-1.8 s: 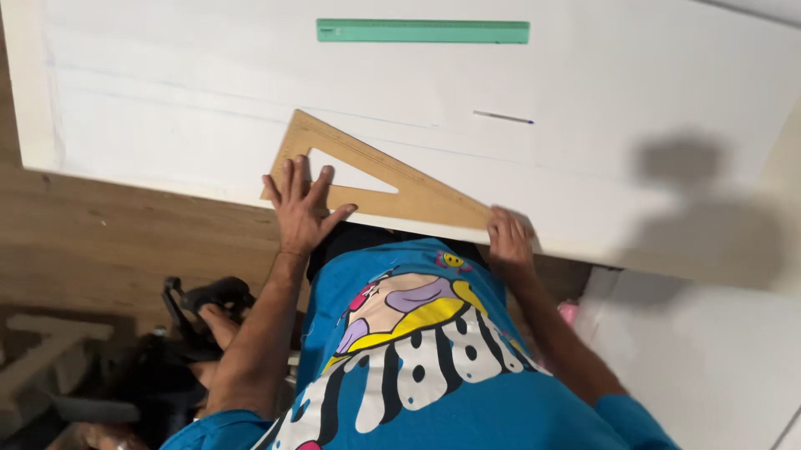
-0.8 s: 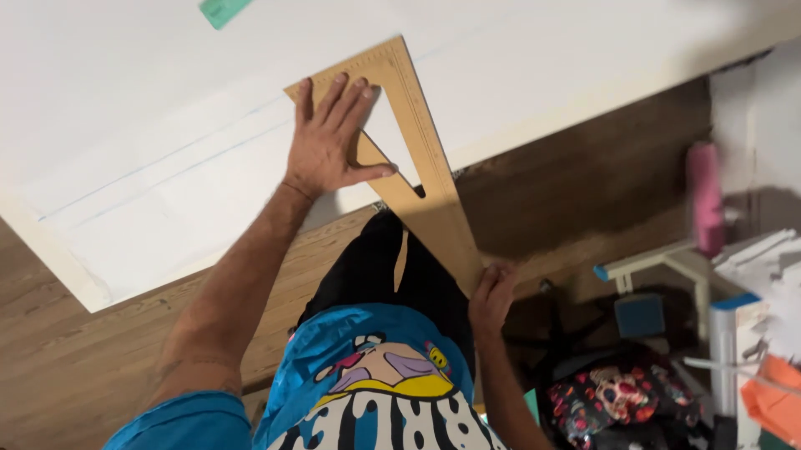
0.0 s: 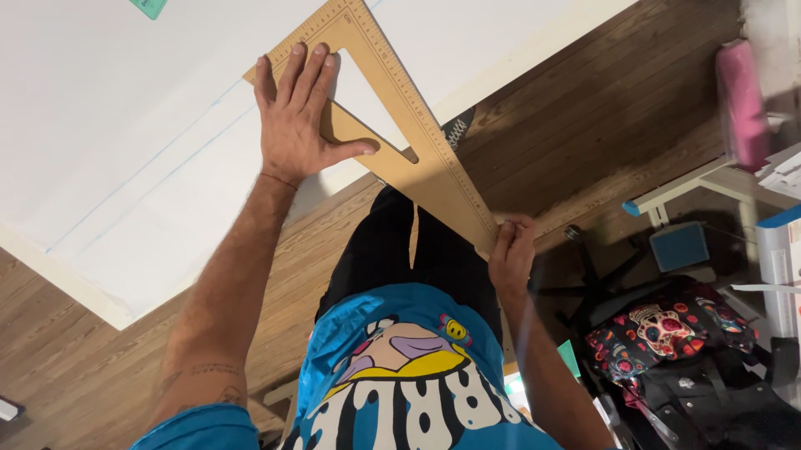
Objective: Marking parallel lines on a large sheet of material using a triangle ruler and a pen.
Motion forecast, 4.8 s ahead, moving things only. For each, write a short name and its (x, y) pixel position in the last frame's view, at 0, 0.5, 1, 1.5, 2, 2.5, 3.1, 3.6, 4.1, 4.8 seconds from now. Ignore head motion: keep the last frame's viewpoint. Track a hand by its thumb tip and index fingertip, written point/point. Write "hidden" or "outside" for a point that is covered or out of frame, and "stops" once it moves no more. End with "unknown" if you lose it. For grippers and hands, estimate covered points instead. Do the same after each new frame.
wooden triangle ruler: (421, 171) (422, 171) (417, 173) (415, 175) (421, 171) (420, 174) (534, 66) outside stops
left hand: (378, 154)/(332, 56) (378, 153)/(333, 55) (364, 157)/(325, 60) (350, 154)/(315, 56) (353, 149)/(311, 56) (349, 151)/(311, 57) (451, 108)/(370, 51) (465, 22)/(362, 45) (464, 10)/(357, 38) outside/(357, 29)
right hand: (509, 225)/(509, 220) (510, 223)/(512, 218) (508, 227)/(511, 224) (506, 225)/(512, 224) (511, 226)/(517, 223) (511, 226)/(515, 221) (720, 35)/(744, 21) outside outside outside

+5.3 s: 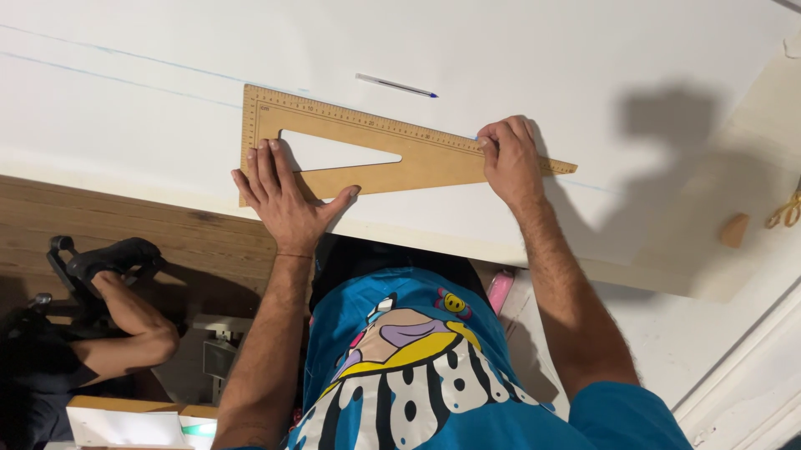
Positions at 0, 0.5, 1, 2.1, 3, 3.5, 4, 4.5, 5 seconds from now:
wooden triangle ruler: (411, 160) (407, 161) (410, 164) (531, 205) (556, 199) (563, 201) (539, 215) (526, 217) (551, 216)
left hand: (360, 186)/(277, 142) (361, 188)/(276, 142) (358, 191)/(278, 145) (482, 227)/(426, 187) (513, 227)/(459, 191) (512, 226)/(459, 189) (518, 225)/(463, 188) stops
right hand: (483, 140)/(485, 138) (433, 129)/(434, 128) (293, 103)/(294, 97) (626, 233)/(624, 231) (675, 193)/(675, 193) (653, 182)/(653, 183) (506, 151)/(508, 148) (464, 134)/(464, 136) (523, 155)/(522, 151)

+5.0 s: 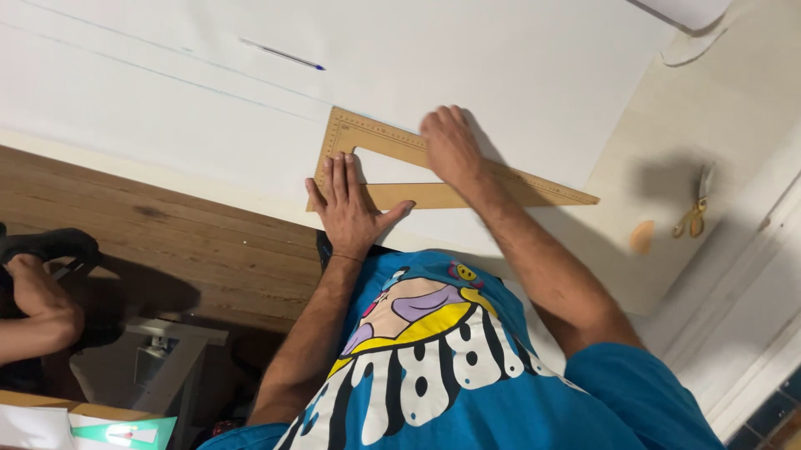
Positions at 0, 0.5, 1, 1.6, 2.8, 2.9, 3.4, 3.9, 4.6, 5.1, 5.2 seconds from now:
wooden triangle ruler: (442, 194) (463, 183) (461, 181) (459, 181) (460, 181) (460, 181) (464, 182) (464, 182) (467, 181) (456, 181) (429, 198)
left hand: (413, 201)/(351, 155) (413, 203)/(352, 156) (415, 203)/(354, 156) (416, 204)/(354, 157) (416, 203)/(354, 157) (416, 203)/(355, 158) (416, 203)/(354, 157) (416, 202)/(353, 156) (418, 202)/(355, 155) (383, 218)/(342, 161) (399, 215)/(318, 168)
right hand: (425, 137)/(424, 133) (575, 169)/(576, 166) (580, 190)/(583, 188) (580, 191)/(581, 190) (561, 179)/(566, 181) (560, 180)/(564, 182) (557, 181)/(568, 179) (584, 187)/(584, 184) (490, 156)/(484, 150) (349, 213)/(359, 203) (431, 183)/(422, 174)

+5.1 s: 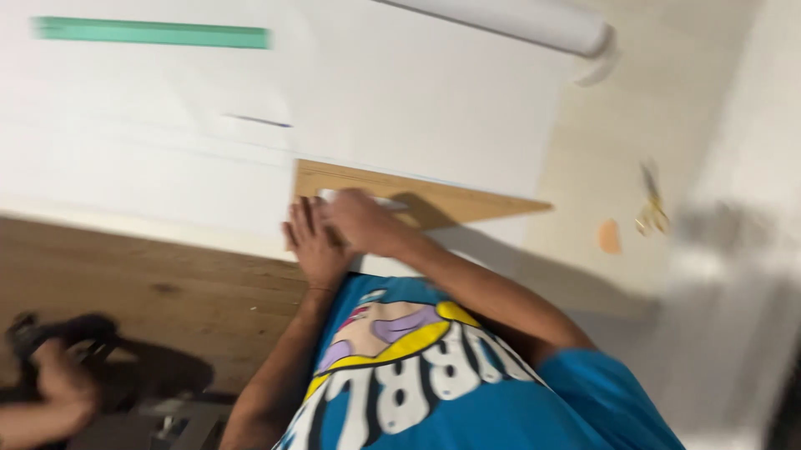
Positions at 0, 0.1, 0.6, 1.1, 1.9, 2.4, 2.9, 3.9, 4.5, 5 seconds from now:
wooden triangle ruler: (418, 207) (392, 222) (393, 236) (344, 290) (221, 329) (113, 320) (10, 384) outside outside outside
small blue marking chalk: hidden hidden hidden (418, 219) (283, 295) hidden hidden (336, 212) (360, 177) (343, 199)
left hand: (359, 250)/(314, 200) (367, 241)/(292, 207) (320, 272)/(246, 254) (198, 330)/(208, 357) outside/(145, 406) (50, 397)/(135, 332) (15, 420)/(90, 405) outside outside outside
right hand: (316, 237)/(326, 229) (392, 208)/(383, 202) (481, 231)/(484, 226) (419, 222)/(422, 216) (283, 300)/(290, 293) (236, 302)/(241, 294) (301, 224)/(308, 220) (338, 212)/(340, 210) (360, 178)/(364, 174) (343, 200)/(347, 197)

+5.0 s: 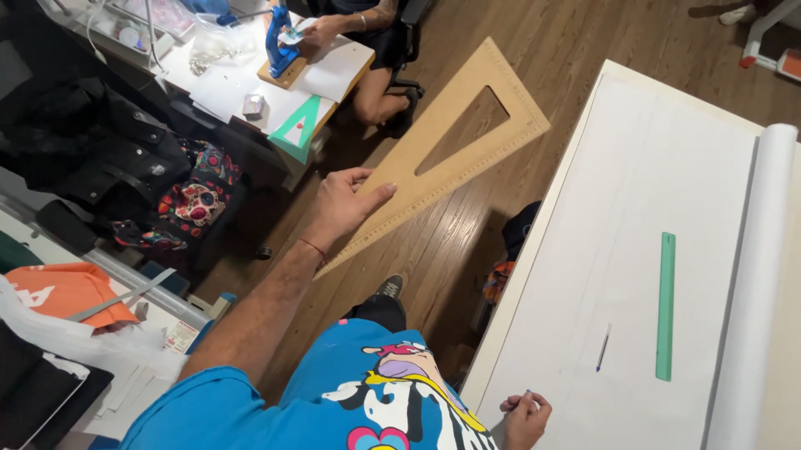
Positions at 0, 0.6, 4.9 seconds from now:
wooden triangle ruler: (411, 179) (409, 197) (376, 147)
left hand: (393, 188)/(379, 178) (392, 203)/(381, 202) (350, 177)/(351, 164)
right hand: (530, 395)/(529, 398) (530, 394)/(530, 397) (552, 383)/(558, 398)

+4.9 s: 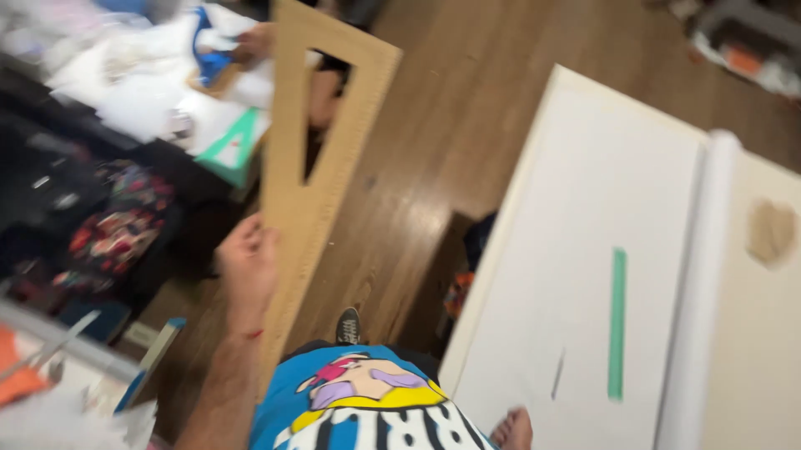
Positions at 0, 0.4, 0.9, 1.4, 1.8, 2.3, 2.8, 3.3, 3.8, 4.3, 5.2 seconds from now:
wooden triangle ruler: (304, 194) (304, 191) (381, 146) (468, 82) (524, 89) (548, 61) (601, 95) (554, 166) (573, 115) (547, 140) (557, 131)
left hand: (274, 231)/(275, 215) (265, 231)/(278, 207) (354, 151)/(349, 138) (457, 85)/(449, 74) (508, 91)/(503, 86) (538, 68)/(533, 47) (575, 93)/(571, 88) (516, 81)/(526, 86) (559, 89)/(576, 91) (551, 92)/(576, 92) (553, 93)/(577, 92)
right hand: (511, 409)/(517, 427) (503, 411)/(504, 426) (486, 363)/(477, 373) (463, 253)/(448, 260) (483, 250)/(471, 257) (534, 233)/(519, 237) (586, 150)/(571, 160) (584, 164)/(563, 183) (556, 158)/(569, 175) (527, 172)/(542, 186) (554, 166)/(560, 166)

